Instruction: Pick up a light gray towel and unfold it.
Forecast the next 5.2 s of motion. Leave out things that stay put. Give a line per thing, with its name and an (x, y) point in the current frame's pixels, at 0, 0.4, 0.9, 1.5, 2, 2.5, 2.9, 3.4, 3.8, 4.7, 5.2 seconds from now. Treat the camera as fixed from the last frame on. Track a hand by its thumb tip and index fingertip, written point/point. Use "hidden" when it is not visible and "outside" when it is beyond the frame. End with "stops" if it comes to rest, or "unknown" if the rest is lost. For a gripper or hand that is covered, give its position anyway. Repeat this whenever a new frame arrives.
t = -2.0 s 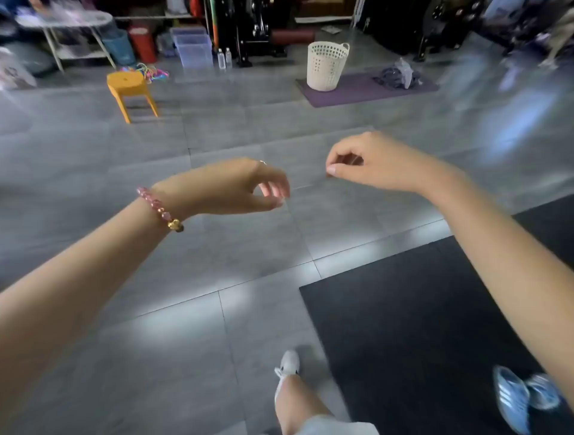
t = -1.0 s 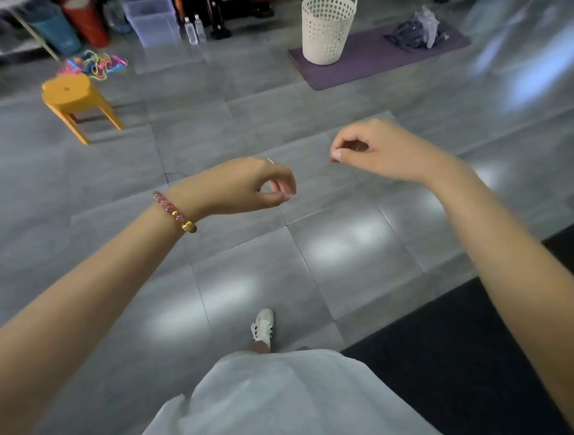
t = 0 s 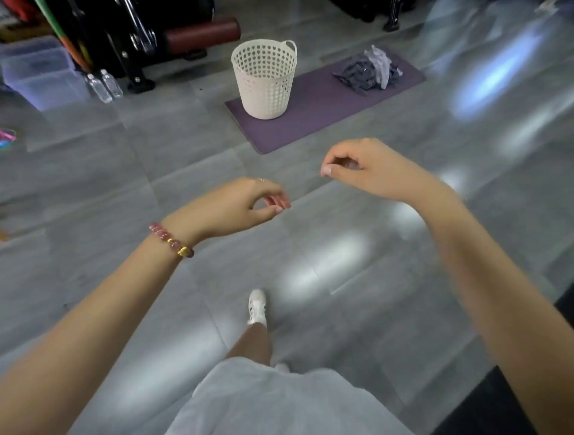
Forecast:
light gray towel: (379, 65) (379, 65) (379, 65) (379, 65) (379, 65) (379, 65) (382, 60) (377, 67) (358, 40) (323, 51) (329, 56)
left hand: (278, 204)/(287, 205) (321, 68)/(323, 75) (382, 5)/(386, 9) outside outside (376, 4)/outside (360, 48)/(363, 48) (353, 60)/(355, 60) (356, 36)/(350, 23) (325, 42)/(323, 36) (316, 40)/(315, 34)
right hand: (327, 165)/(324, 172) (358, 46)/(357, 53) outside outside outside (390, 9)/(389, 9) (371, 52)/(375, 43) (370, 46)/(373, 44) (357, 16)/(358, 15) (342, 26)/(341, 27) (344, 30)/(345, 33)

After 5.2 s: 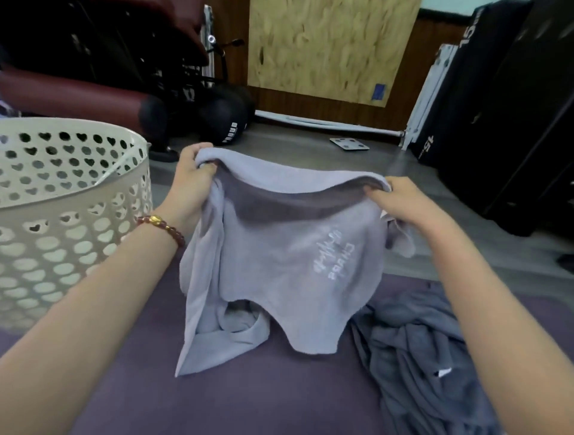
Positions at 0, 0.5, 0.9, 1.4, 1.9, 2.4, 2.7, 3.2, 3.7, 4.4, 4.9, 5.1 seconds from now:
light gray towel: (283, 247) (254, 245) (260, 257) (306, 257) (282, 262) (277, 240) (293, 238) (297, 247) (285, 275) (302, 224) (331, 73) (343, 39)
left hand: (209, 165)/(210, 146) (255, 169)/(261, 133) (258, 164)/(243, 142) (305, 245)/(299, 234) (267, 186)/(272, 160) (282, 194)/(281, 156) (303, 167)/(310, 155) (275, 178)/(272, 174) (232, 215)/(234, 219) (219, 130)/(222, 126) outside outside
right hand: (365, 188)/(369, 199) (240, 268)/(265, 247) (297, 247)/(287, 254) (325, 165)/(328, 171) (305, 210)/(315, 200) (273, 289)/(283, 281) (271, 291)/(288, 285) (346, 279)/(345, 271) (370, 284)/(372, 262) (418, 192)/(426, 184) outside outside

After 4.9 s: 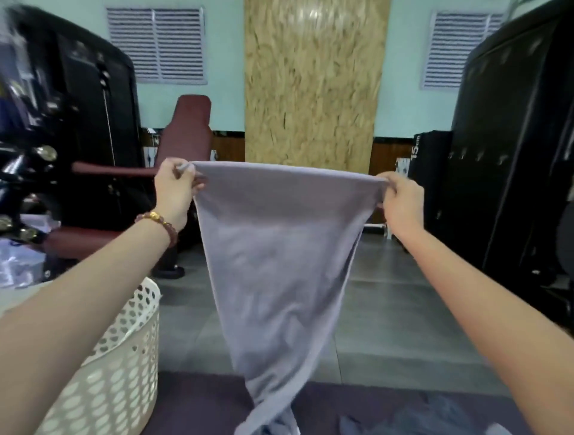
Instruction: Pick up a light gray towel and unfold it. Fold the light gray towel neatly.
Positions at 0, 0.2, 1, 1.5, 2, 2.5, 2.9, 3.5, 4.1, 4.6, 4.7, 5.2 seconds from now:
light gray towel: (278, 269) (281, 255) (287, 426) (283, 434) (287, 295) (280, 198) (273, 347) outside outside outside outside outside
left hand: (189, 167)/(191, 165) (189, 135)/(193, 132) (227, 374)/(223, 375) (183, 393)/(203, 388) (221, 188)/(224, 185) (205, 145)/(207, 146) unknown
right hand: (395, 189)/(376, 179) (399, 155)/(382, 143) (367, 420)/(367, 419) (344, 399)/(334, 391) (356, 194)/(357, 193) (352, 146)/(354, 158) unknown

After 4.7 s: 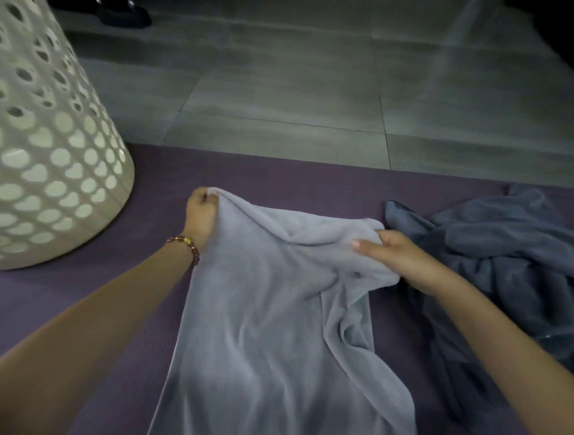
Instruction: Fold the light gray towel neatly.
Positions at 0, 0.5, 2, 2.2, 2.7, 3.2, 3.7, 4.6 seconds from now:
light gray towel: (283, 318) (286, 320) hidden outside outside outside hidden (278, 262)
left hand: (212, 193)/(216, 194) (241, 204)/(239, 211) unknown
right hand: (348, 241)/(350, 255) (359, 248)/(366, 245) unknown

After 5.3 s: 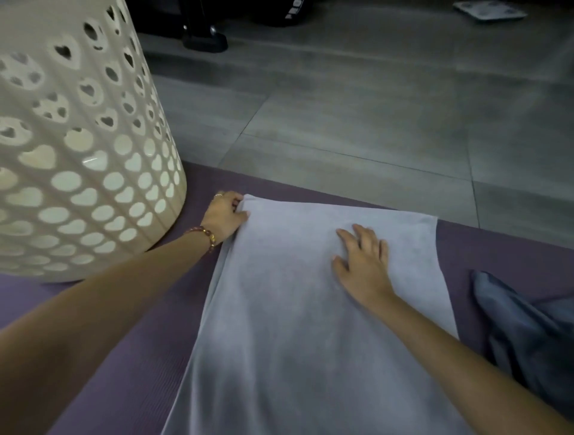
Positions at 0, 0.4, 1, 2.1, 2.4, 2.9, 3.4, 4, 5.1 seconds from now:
light gray towel: (318, 318) (324, 321) (323, 320) (322, 309) (322, 310) (321, 322) (322, 358) (324, 385) (318, 396)
left hand: (245, 214)/(242, 202) (248, 207)/(247, 203) (243, 210)/(239, 209) (241, 195)/(239, 197) (245, 195)/(239, 195) (272, 216)/(259, 193) outside/(243, 392) outside outside
right hand: (336, 255)/(340, 228) (402, 235)/(411, 203) (427, 241)/(430, 243) (425, 220)/(421, 231) (421, 220)/(428, 222) (401, 244)/(418, 220) outside/(421, 419) outside outside

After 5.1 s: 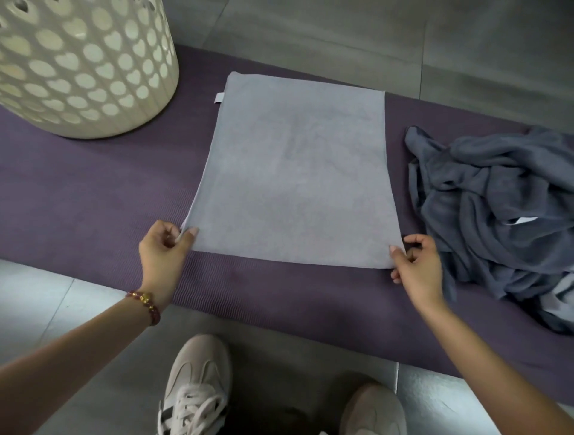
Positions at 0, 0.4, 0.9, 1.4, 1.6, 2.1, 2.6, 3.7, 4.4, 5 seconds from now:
left hand: (192, 228)/(180, 237) (192, 245)/(177, 231) (229, 234)/(224, 202) (283, 179)/(281, 157) (242, 157)/(230, 133) (259, 94)/(255, 74) (230, 74)/(230, 76) (265, 96)/(262, 81) (219, 200)/(215, 177) (186, 221)/(182, 215)
right hand: (395, 245)/(406, 241) (382, 257)/(400, 231) (350, 253)/(354, 229) (299, 184)/(300, 161) (358, 166)/(375, 145) (327, 112)/(337, 89) (359, 107)/(363, 87) (326, 112)/(328, 92) (355, 224)/(363, 198) (359, 233)/(371, 207)

